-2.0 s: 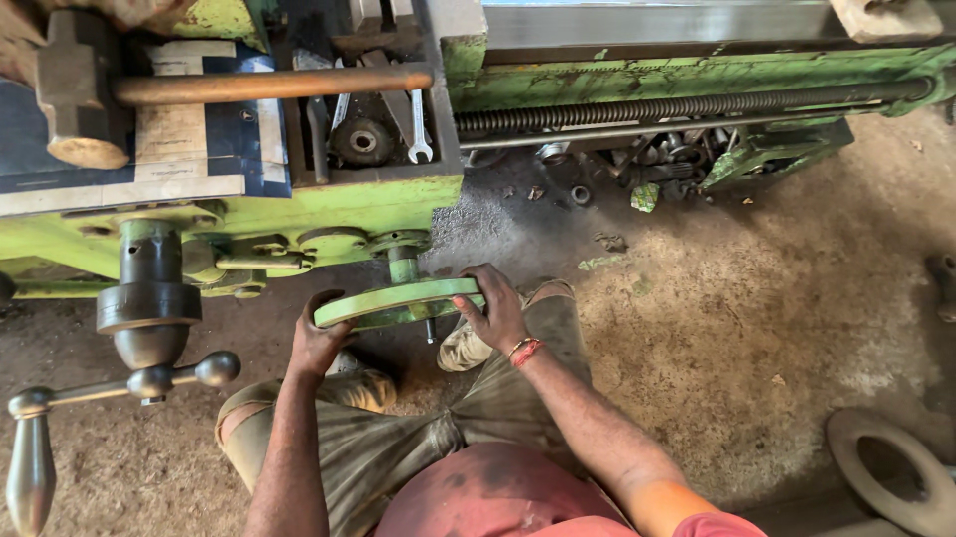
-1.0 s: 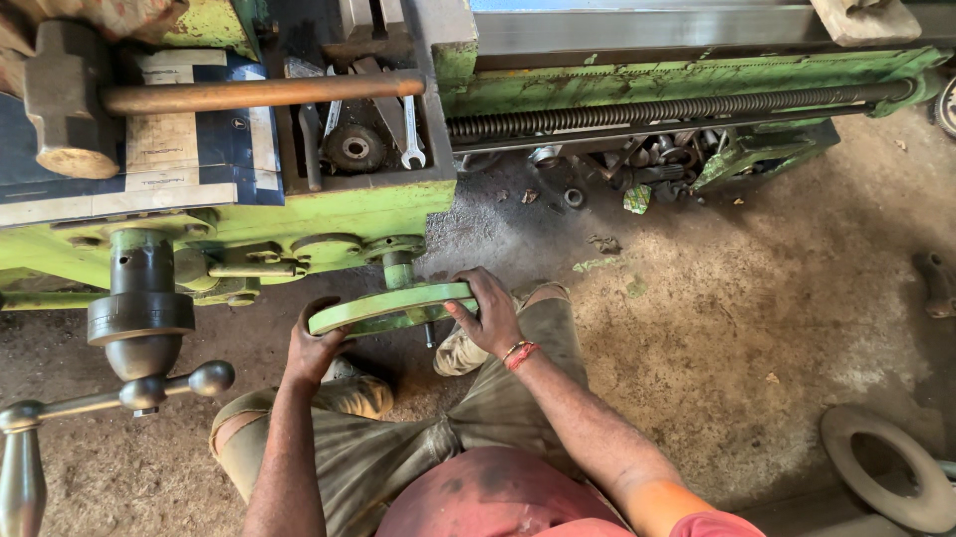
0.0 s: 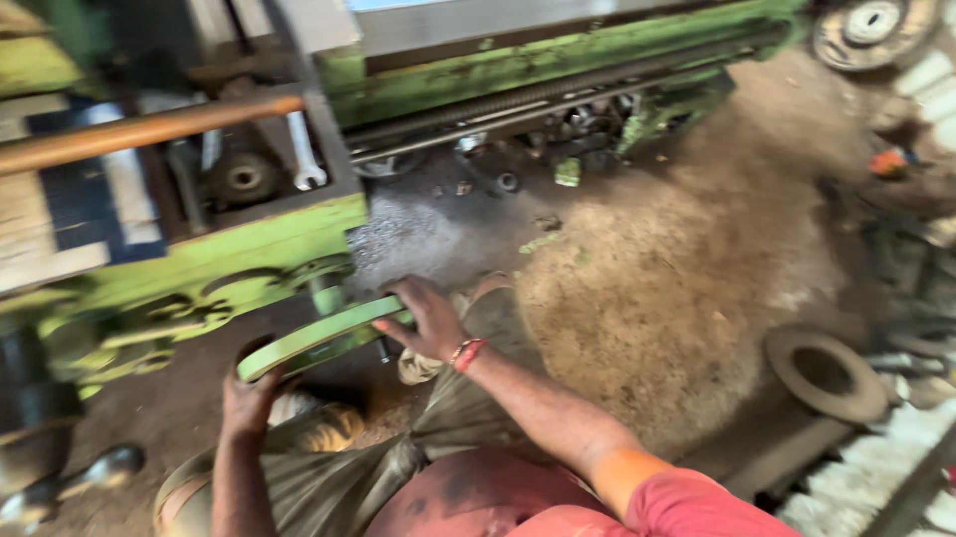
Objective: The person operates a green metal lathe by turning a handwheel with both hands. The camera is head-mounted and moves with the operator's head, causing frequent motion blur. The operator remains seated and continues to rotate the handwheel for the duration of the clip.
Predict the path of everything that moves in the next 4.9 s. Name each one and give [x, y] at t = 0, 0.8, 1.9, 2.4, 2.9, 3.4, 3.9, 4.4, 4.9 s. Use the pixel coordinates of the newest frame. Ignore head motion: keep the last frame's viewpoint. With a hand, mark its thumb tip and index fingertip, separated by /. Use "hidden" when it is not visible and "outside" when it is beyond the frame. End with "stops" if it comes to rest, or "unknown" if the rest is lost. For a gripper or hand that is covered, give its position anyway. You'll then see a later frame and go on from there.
green lathe handwheel: [324, 339] [320, 330] [322, 341] [321, 340] [320, 338] [319, 337] [318, 337] [325, 333] [329, 311]
left hand: [283, 363]/[271, 341] [276, 354]/[272, 343] [282, 362]/[274, 340] [283, 360]/[273, 339] [282, 360]/[274, 338] [282, 356]/[275, 337] [282, 356]/[276, 335] [280, 353]/[278, 336] [273, 343]/[242, 323]
right hand: [377, 323]/[386, 291] [380, 323]/[390, 288] [367, 328]/[380, 295] [365, 328]/[379, 295] [363, 328]/[377, 293] [360, 328]/[375, 293] [360, 329]/[374, 294] [378, 320]/[381, 294] [380, 302]/[377, 273]

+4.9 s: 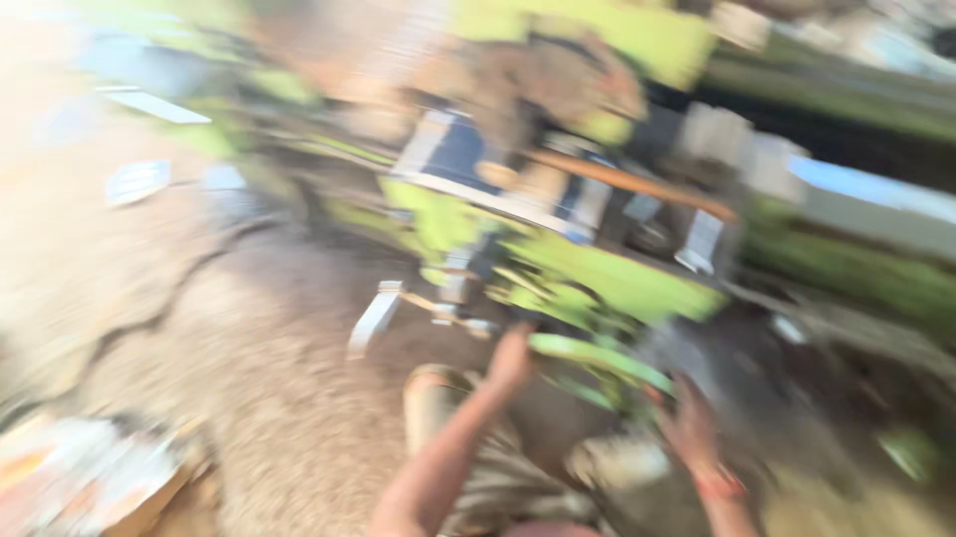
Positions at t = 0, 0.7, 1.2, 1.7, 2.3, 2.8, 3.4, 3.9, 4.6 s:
green lathe handwheel: [600, 368] [609, 362] [594, 373] [585, 370] [600, 386] [597, 377] [575, 370] stops
left hand: [544, 361]/[536, 334] [566, 355]/[555, 336] [545, 358]/[534, 338] [537, 351]/[530, 335] [553, 365]/[545, 350] [555, 359]/[546, 341] [537, 368]/[533, 345] [539, 346]/[526, 355] [541, 347]/[527, 355]
right hand: [649, 390]/[660, 368] [618, 335]/[628, 320] [636, 388]/[644, 372] [618, 380]/[640, 347] [635, 396]/[645, 367] [628, 386]/[638, 369] [616, 384]/[633, 361] [611, 389]/[631, 372] [608, 389]/[630, 371]

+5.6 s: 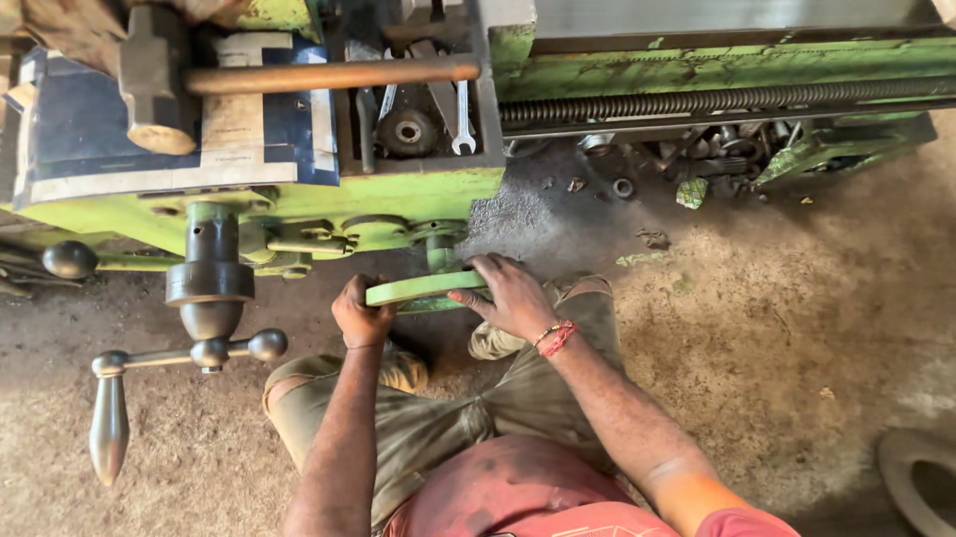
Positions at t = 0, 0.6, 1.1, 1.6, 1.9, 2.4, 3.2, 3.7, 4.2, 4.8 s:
left hand: [384, 278]/[374, 289] [385, 277]/[374, 292] [384, 291]/[380, 280] [389, 293]/[377, 279] [384, 290]/[366, 282] [385, 283]/[371, 283] [382, 279]/[369, 285] [383, 278]/[370, 284] [390, 278]/[377, 278] [400, 290]/[388, 280]
right hand: [452, 297]/[472, 266] [451, 295]/[469, 261] [447, 293]/[465, 258] [440, 298]/[454, 264] [437, 296]/[454, 262] [438, 295]/[457, 260] [432, 296]/[455, 263] [431, 297]/[454, 264] [437, 294]/[457, 257] [438, 298]/[456, 264]

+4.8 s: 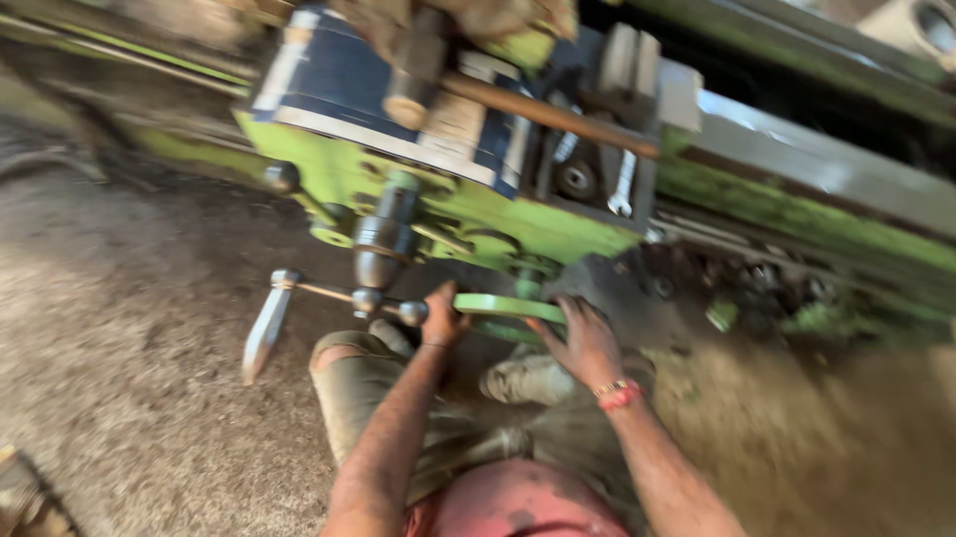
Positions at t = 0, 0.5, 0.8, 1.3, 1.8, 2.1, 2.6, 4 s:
green lathe handwheel: [509, 313] [487, 320] [486, 304] [533, 322] [532, 330] [538, 314] [499, 303] [497, 319]
left hand: [472, 305]/[465, 293] [440, 317]/[437, 301] [429, 308]/[416, 288] [481, 327]/[468, 277] [483, 330]/[450, 271] [504, 310]/[474, 257] [447, 288]/[434, 273] [444, 307]/[442, 302]
right hand: [531, 323]/[553, 300] [514, 333]/[538, 302] [486, 325]/[512, 294] [496, 318]/[522, 270] [497, 315]/[520, 267] [504, 302]/[520, 251] [524, 320]/[535, 284] [527, 331]/[548, 315]

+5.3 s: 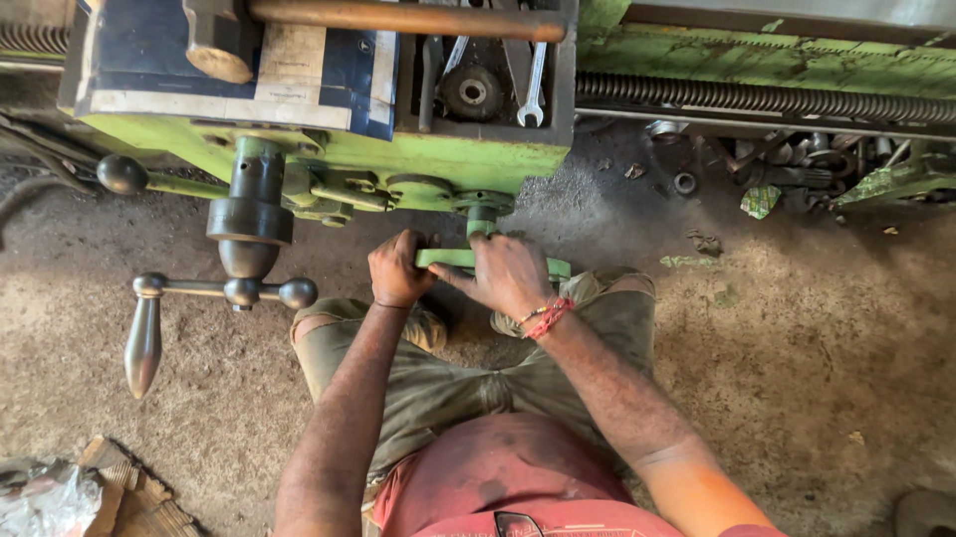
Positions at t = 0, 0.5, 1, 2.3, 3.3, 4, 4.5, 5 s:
left hand: [437, 240]/[420, 248] [435, 255]/[417, 245] [425, 240]/[409, 248] [422, 243]/[408, 247] [417, 237]/[404, 246] stops
right hand: [434, 272]/[481, 254] [429, 272]/[477, 252] [425, 274]/[470, 249] [422, 275]/[466, 244] [420, 276]/[461, 246] [418, 277]/[458, 246] [416, 277]/[455, 245] [413, 274]/[450, 242]

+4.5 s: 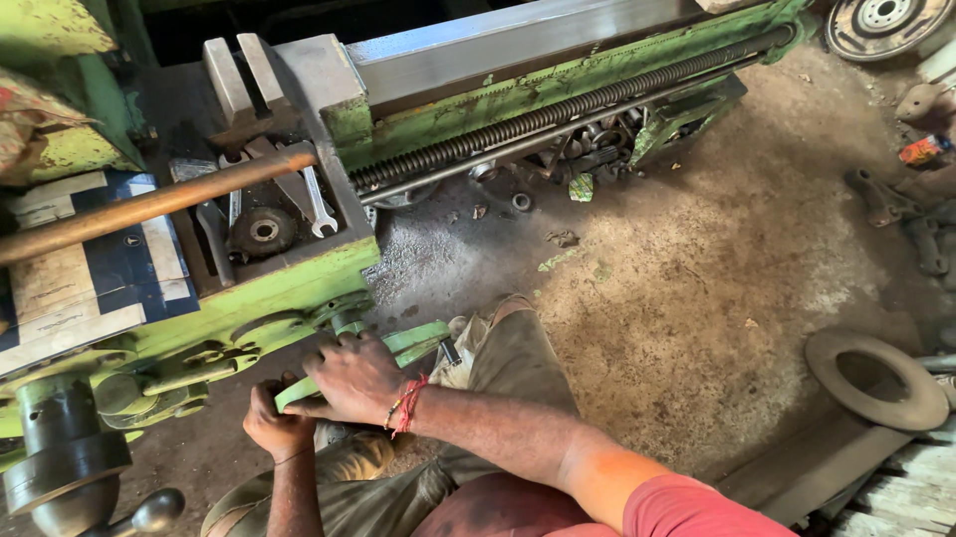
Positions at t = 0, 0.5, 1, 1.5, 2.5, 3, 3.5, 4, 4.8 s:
right hand: [294, 418]/[323, 366] [289, 418]/[316, 366] [288, 419]/[314, 367] [286, 420]/[311, 370] [283, 423]/[305, 372] [282, 423]/[301, 373] [280, 423]/[295, 381] [281, 426]/[305, 384] [281, 427]/[304, 386]

